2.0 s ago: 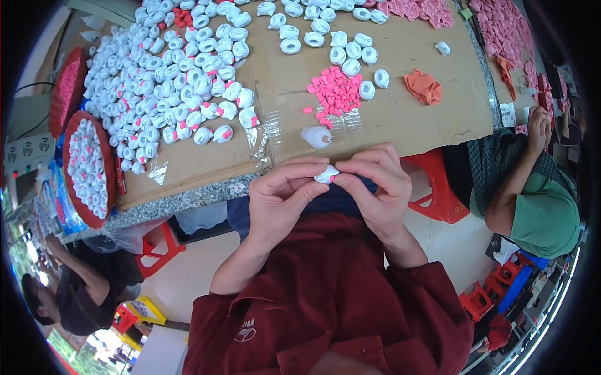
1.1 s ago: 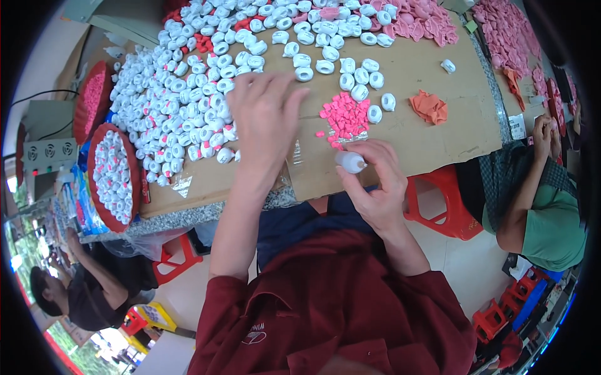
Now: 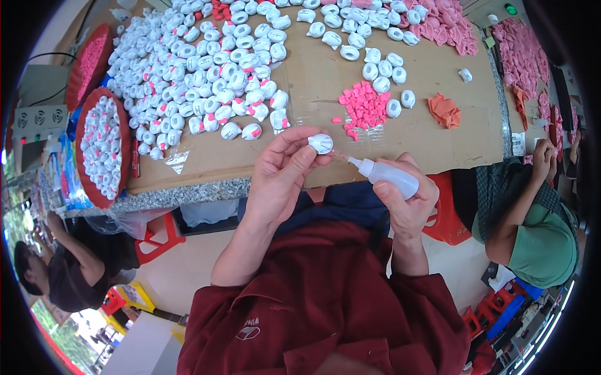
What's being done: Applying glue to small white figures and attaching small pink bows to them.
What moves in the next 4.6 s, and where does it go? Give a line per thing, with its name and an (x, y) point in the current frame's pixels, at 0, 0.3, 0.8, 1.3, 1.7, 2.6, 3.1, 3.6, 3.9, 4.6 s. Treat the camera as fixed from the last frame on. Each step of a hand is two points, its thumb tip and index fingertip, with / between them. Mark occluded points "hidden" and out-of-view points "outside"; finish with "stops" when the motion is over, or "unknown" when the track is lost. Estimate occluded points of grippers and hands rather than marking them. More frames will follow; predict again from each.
translucent glue bottle: (388, 176) (391, 177) (378, 161) (335, 145) (335, 145) (335, 145) (335, 145) (431, 164) (438, 173) (395, 183)
small white figure: (320, 143) (319, 141) (311, 154) (312, 166) (324, 171) (336, 179) (288, 130) (304, 109) stops
small white figure: (393, 108) (393, 108) (393, 108) (393, 108) (393, 108) (393, 108) (393, 108) (391, 114) (389, 118) (332, 149)
small pink bow: hidden hidden hidden (355, 138) (355, 162) (342, 181) (293, 135) hidden hidden hidden
left hand: (310, 148)/(316, 129) (308, 147)/(314, 128) (303, 161)/(307, 141) (300, 173)/(304, 154) (315, 177)/(315, 157) (327, 183)/(335, 171) (283, 139)/(284, 123) (392, 118)/(401, 97) (384, 129)/(389, 110) (325, 157)/(324, 135)
right hand: (372, 185)/(381, 161) (373, 185)/(383, 162) (362, 173)/(375, 143) (369, 149)/(371, 137) (364, 168)/(366, 160) (345, 181)/(351, 175) (337, 158)/(351, 139) (413, 168)/(430, 150) (430, 181)/(444, 156) (379, 192)/(387, 166)

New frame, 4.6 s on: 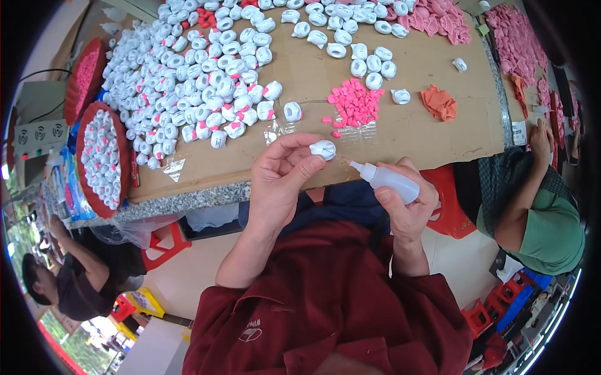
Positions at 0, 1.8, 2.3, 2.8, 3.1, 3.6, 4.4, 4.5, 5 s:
translucent glue bottle: (390, 182) (328, 146) (328, 146) (328, 146) (328, 146) (328, 146) (393, 150) (387, 143) (404, 147)
small white figure: (323, 150) (326, 175) (332, 172) (336, 179) (331, 178) (244, 124) (255, 93) (256, 89) (264, 70)
small white figure: (316, 38) (316, 38) (316, 38) (316, 38) (316, 38) (316, 38) (316, 38) (316, 38) (335, 76)
small pink bow: hidden hidden (345, 166) (342, 183) (337, 182) hidden hidden hidden hidden
left hand: (317, 159)/(315, 136) (320, 185)/(319, 164) (328, 186)/(326, 164) (328, 191)/(332, 171) (332, 191)/(332, 168) (253, 130)/(245, 119) (310, 54)/(305, 42) (314, 52)/(309, 37) (328, 86)/(333, 65)
right hand: (374, 192)/(381, 164) (375, 129)/(374, 123) (358, 174)/(357, 164) (356, 183)/(358, 167) (346, 185)/(347, 176) (333, 160)/(347, 135) (382, 159)/(391, 130) (382, 154)/(389, 125) (396, 153)/(406, 128)

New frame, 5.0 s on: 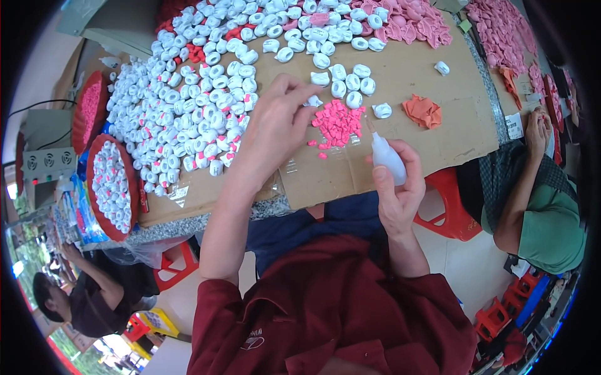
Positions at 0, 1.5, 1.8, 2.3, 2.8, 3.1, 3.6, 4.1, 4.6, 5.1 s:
translucent glue bottle: (388, 160) (382, 177) (346, 175) (348, 198) (353, 196) (343, 173) (312, 169) stops
small white figure: (315, 100) (298, 152) (288, 173) (283, 177) (279, 180) (281, 186) (291, 197) (308, 196) (320, 201) (290, 182)
small pink bow: hidden hidden hidden hidden hidden hidden hidden (333, 194) (328, 203) (296, 182)
left hand: (312, 110)/(315, 89) (303, 164)/(297, 140) (291, 185)/(286, 162) unknown
right hand: (380, 167)/(389, 141) (364, 187)/(374, 159) (336, 187)/(342, 156) (336, 207)/(339, 179) (340, 207)/(344, 177) (331, 185)/(336, 157) (348, 163)/(347, 152) (341, 193)/(340, 186) (334, 202)/(338, 195) (325, 197)/(332, 185)

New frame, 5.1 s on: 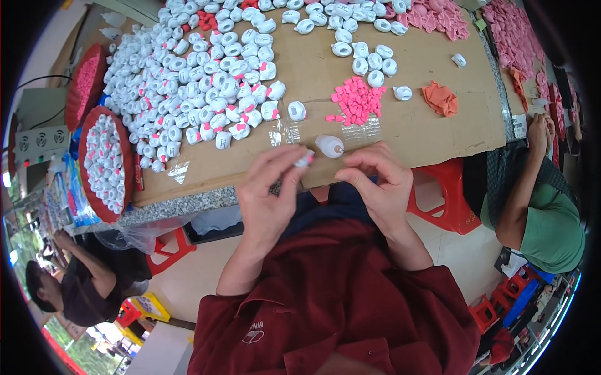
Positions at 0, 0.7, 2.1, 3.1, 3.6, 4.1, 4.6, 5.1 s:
translucent glue bottle: (330, 145) (399, 143) (387, 176) (348, 140) (332, 139) (327, 137) stops
small white figure: (304, 159) hidden (277, 125) stops
small white figure: (342, 49) (348, 51) (310, 158) (303, 167) (305, 167) (323, 169) (337, 173) (339, 175)
small pink bow: (310, 160) hidden (285, 129) stops
small pink bow: hidden hidden hidden hidden hidden (370, 112) (346, 176) (345, 177)
left hand: (302, 169)/(305, 152) (343, 55)/(348, 37) (319, 171)/(312, 146) (311, 183)/(307, 157) (307, 180)/(300, 154) (320, 179)/(317, 153) (332, 183)/(338, 162) (334, 180)/(342, 164)
right hand: (339, 177)/(347, 165) (386, 153)/(399, 127) (375, 186)/(376, 161) (343, 155)/(355, 129) (334, 149)/(339, 126) (384, 118)/(385, 110) (354, 177)/(358, 165) (351, 177)/(354, 169)

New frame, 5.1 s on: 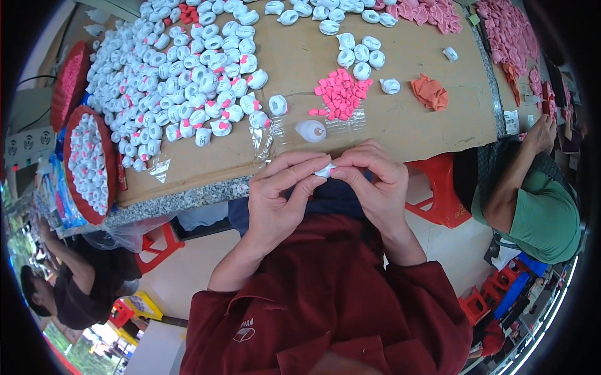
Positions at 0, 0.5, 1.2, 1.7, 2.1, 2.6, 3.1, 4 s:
translucent glue bottle: (311, 131) (311, 131) (376, 140) (390, 164) (379, 163) (379, 162) (375, 163) (314, 138)
small white figure: (324, 171) (309, 168) hidden hidden hidden hidden hidden hidden
small white figure: (346, 57) (346, 57) (347, 56) (300, 129) (302, 132) (298, 132) (292, 139) (280, 158)
small pink bow: (331, 173) (316, 170) hidden hidden hidden hidden hidden hidden
left hand: (319, 176)/(326, 159) (303, 172)/(309, 156) (349, 61)/(346, 42) (298, 140)/(297, 112) (300, 145)/(297, 117) (296, 145)/(294, 118) (290, 150)/(287, 125) (280, 171)/(273, 148)
right hand: (337, 172)/(340, 164) (322, 169)/(328, 161) (363, 147)/(384, 122) (373, 177)/(380, 146) (365, 174)/(370, 146) (366, 173)/(370, 146) (357, 174)/(366, 147) (320, 151)/(327, 123)

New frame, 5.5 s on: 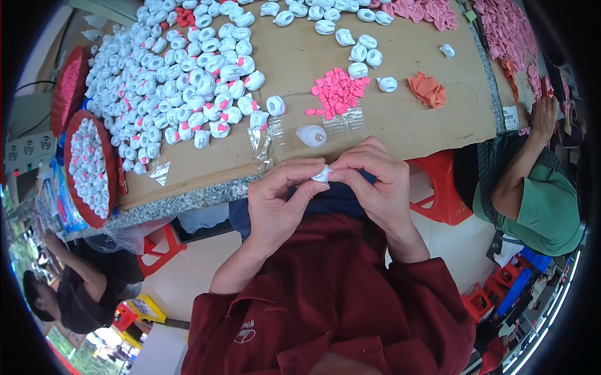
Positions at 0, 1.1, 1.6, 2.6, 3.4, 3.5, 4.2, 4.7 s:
translucent glue bottle: (312, 135) (377, 137) (399, 164) (384, 165) (314, 137) stops
small white figure: (358, 70) (360, 71) (311, 130) (301, 140) (297, 166) (299, 167) (305, 168) (322, 172)
small pink bow: hidden hidden hidden hidden (327, 116) (327, 115) (330, 150) (332, 176)
left hand: (320, 184)/(318, 166) (359, 77)/(358, 63) (309, 140)/(310, 113) (298, 150)/(299, 126) (293, 175)/(292, 154) (295, 176)/(294, 154) (302, 179)/(302, 158) (316, 182)/(319, 159)
right hand: (336, 173)/(339, 168) (366, 150)/(387, 122) (379, 176)/(391, 146) (366, 177)/(374, 147) (339, 122)/(337, 111) (338, 121)/(336, 110) (345, 130)/(340, 122) (338, 179)/(344, 163)

